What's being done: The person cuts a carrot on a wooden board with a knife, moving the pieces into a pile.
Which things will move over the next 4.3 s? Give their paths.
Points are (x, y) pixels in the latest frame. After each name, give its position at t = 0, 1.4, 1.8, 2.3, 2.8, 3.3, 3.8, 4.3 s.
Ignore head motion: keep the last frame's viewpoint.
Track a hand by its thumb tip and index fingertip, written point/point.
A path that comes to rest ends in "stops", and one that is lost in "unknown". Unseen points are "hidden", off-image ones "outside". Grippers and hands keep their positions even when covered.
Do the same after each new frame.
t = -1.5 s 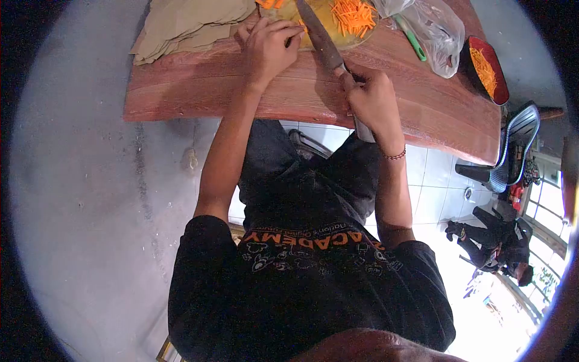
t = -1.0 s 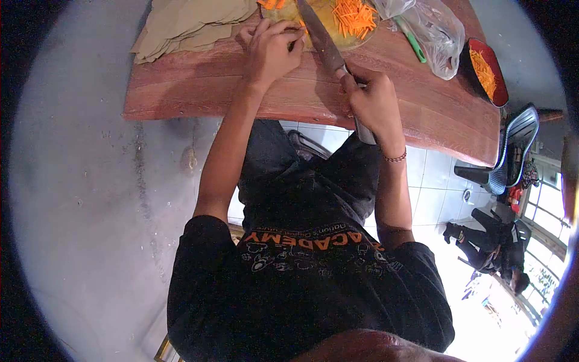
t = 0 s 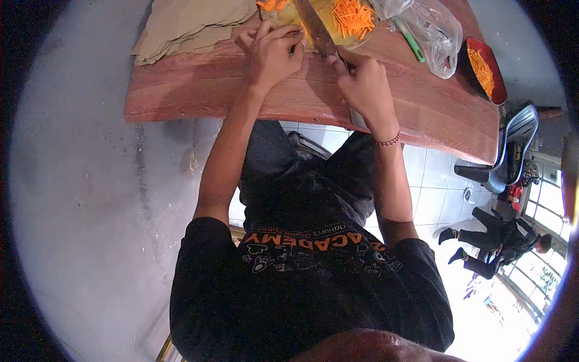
large steel kitchen knife: (325, 44) (335, 32) (316, 38) (344, 28) (337, 42) (324, 34) (331, 36) (332, 39)
small carrot slice: hidden hidden hidden hidden (306, 24) (312, 26) (316, 28) (318, 28)
left hand: (300, 42)/(299, 35) (303, 44)/(304, 35) (280, 24)/(278, 14) (285, 7)/(275, 2) (301, 27)/(293, 16) (308, 37)/(304, 27) (313, 32)/(309, 25) (316, 35)/(314, 24)
right hand: (335, 58)/(337, 60) (340, 52)/(346, 57) (322, 57)/(327, 59) (351, 47)/(355, 53) (344, 61)/(348, 65) (329, 52)/(334, 56) (339, 53)/(343, 53) (342, 54)/(344, 52)

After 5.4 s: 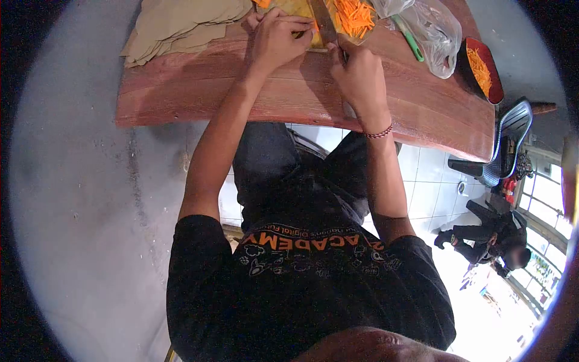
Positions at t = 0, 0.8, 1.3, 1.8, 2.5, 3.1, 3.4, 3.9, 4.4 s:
large steel kitchen knife: (327, 30) (325, 22) (324, 25) (327, 30) (320, 20) (323, 26) (321, 27) (324, 14) (324, 20)
left hand: (312, 34)/(310, 25) (315, 33)/(309, 25) (314, 32)/(310, 26) (311, 33)/(309, 25) (311, 33)/(308, 27) (311, 34)/(308, 31) (310, 34)/(310, 31) (311, 39)/(308, 34) (303, 24)/(301, 17)
right hand: (331, 47)/(336, 45) (330, 42)/(336, 45) (327, 49)/(333, 48) (334, 48)/(336, 43) (322, 41)/(329, 40) (326, 46)/(330, 37) (323, 49)/(330, 44) (323, 32)/(335, 38) (327, 36)/(333, 39)

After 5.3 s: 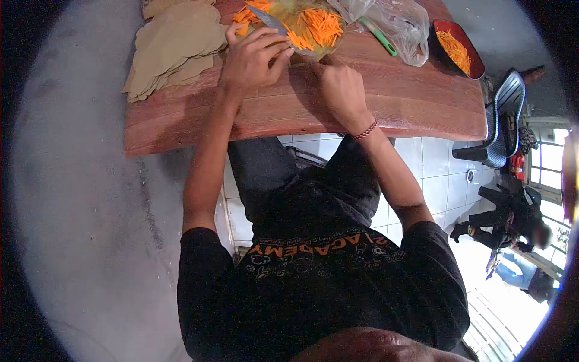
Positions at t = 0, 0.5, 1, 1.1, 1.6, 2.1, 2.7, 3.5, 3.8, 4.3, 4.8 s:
large steel kitchen knife: (291, 45) (293, 45) (297, 44) (294, 44) (299, 45) (335, 29) (339, 30) (337, 31) (337, 30) (340, 31) (340, 26)
left hand: (288, 51)/(286, 44) (294, 50)/(293, 43) (297, 46)/(297, 42) (300, 47)/(299, 45) (295, 29)/(295, 20) (300, 34)/(293, 33) (296, 29)/(290, 27) (305, 28)/(296, 24) (289, 13)/(280, 10) (247, 29)/(236, 25) (246, 30)/(235, 26)
right hand: (308, 77)/(304, 62) (302, 74)/(305, 66) (301, 69)/(307, 65) (300, 70)/(307, 66) (305, 70)/(304, 59) (339, 46)/(338, 43) (343, 49)/(343, 40) (341, 49)/(343, 40) (340, 50)/(342, 48) stops

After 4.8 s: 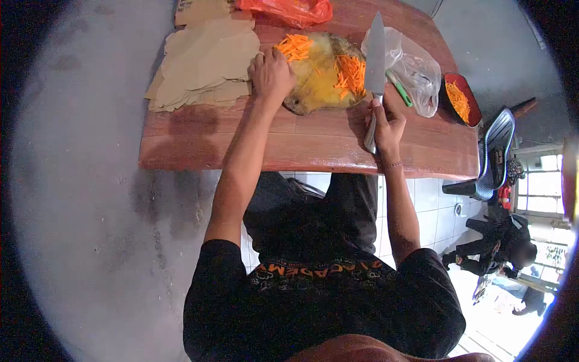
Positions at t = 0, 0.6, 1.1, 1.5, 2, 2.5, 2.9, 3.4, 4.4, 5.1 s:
large steel kitchen knife: (375, 80) (336, 115) (358, 94) (351, 102) (362, 87) (353, 88) (352, 90) (351, 91) (349, 89) (346, 89)
small carrot slice: hidden hidden hidden (308, 78) (310, 77) (314, 70) (307, 77) (325, 74) stops
left hand: (289, 66)/(279, 59) (292, 60)/(287, 59) (313, 76)/(305, 76) (300, 72)/(297, 69) (308, 83)/(310, 72) (316, 77)/(311, 69) (306, 83)/(307, 73) (325, 76)/(315, 71) (328, 80)/(326, 69) (327, 80)/(322, 72)
right hand: (377, 100)/(373, 99) (344, 130)/(342, 127) (364, 108)/(363, 101) (354, 118)/(353, 112) (367, 101)/(366, 96) (356, 107)/(355, 98) (354, 110)/(354, 103) (355, 108)/(354, 101) (357, 102)/(355, 100) (352, 104)/(352, 101)

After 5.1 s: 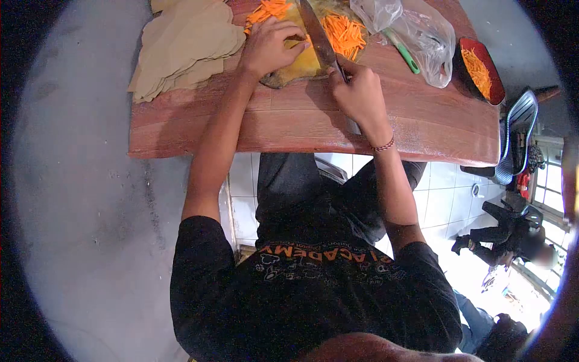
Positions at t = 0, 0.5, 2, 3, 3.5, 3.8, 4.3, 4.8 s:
large steel kitchen knife: (325, 53) (319, 35) (314, 41) (314, 39) (310, 40) (319, 27) (325, 34) (328, 41)
left hand: (306, 45)/(300, 36) (304, 46)/(300, 37) (304, 51)/(298, 43) (301, 53)/(298, 45) (301, 53)/(298, 47) (299, 54)/(301, 44) (275, 32)/(272, 24) (279, 28)/(274, 23)
right hand: (332, 71)/(335, 67) (323, 55)/(328, 53) (320, 57)/(325, 57) (317, 58)/(324, 57) (307, 64)/(319, 68) (318, 45)/(326, 42) (327, 58)/(334, 57) (330, 59)/(338, 60)

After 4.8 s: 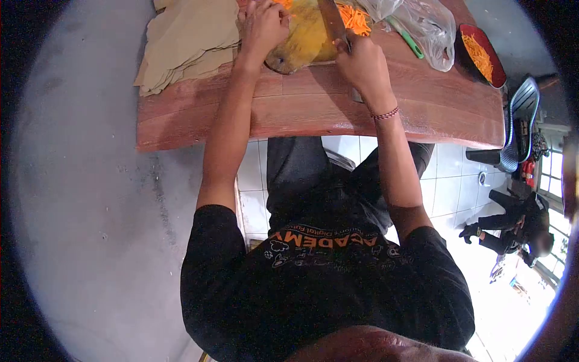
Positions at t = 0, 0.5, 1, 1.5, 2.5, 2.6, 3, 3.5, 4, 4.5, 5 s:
large steel kitchen knife: (336, 27) (328, 31) (322, 27) (327, 29) (324, 31) (324, 32) (322, 31) (318, 21) (320, 28) (335, 27) (338, 36)
left hand: (286, 18)/(280, 13) (307, 28)/(301, 23) (310, 39)/(305, 25) (314, 38)/(302, 21) (306, 35)/(304, 25) (307, 34)/(306, 26) (308, 33)/(303, 24) (309, 34)/(303, 25) (274, 12)/(269, 6) (280, 16)/(276, 11) (312, 39)/(311, 31)
right hand: (339, 44)/(346, 45) (336, 55)/(341, 53) (328, 52)/(335, 47) (331, 50)/(335, 46) (331, 51)/(334, 47) (330, 51)/(334, 47) (326, 56)/(333, 53) (317, 40)/(329, 43) (321, 47)/(331, 51) (337, 43)/(343, 45) (344, 52)/(349, 56)

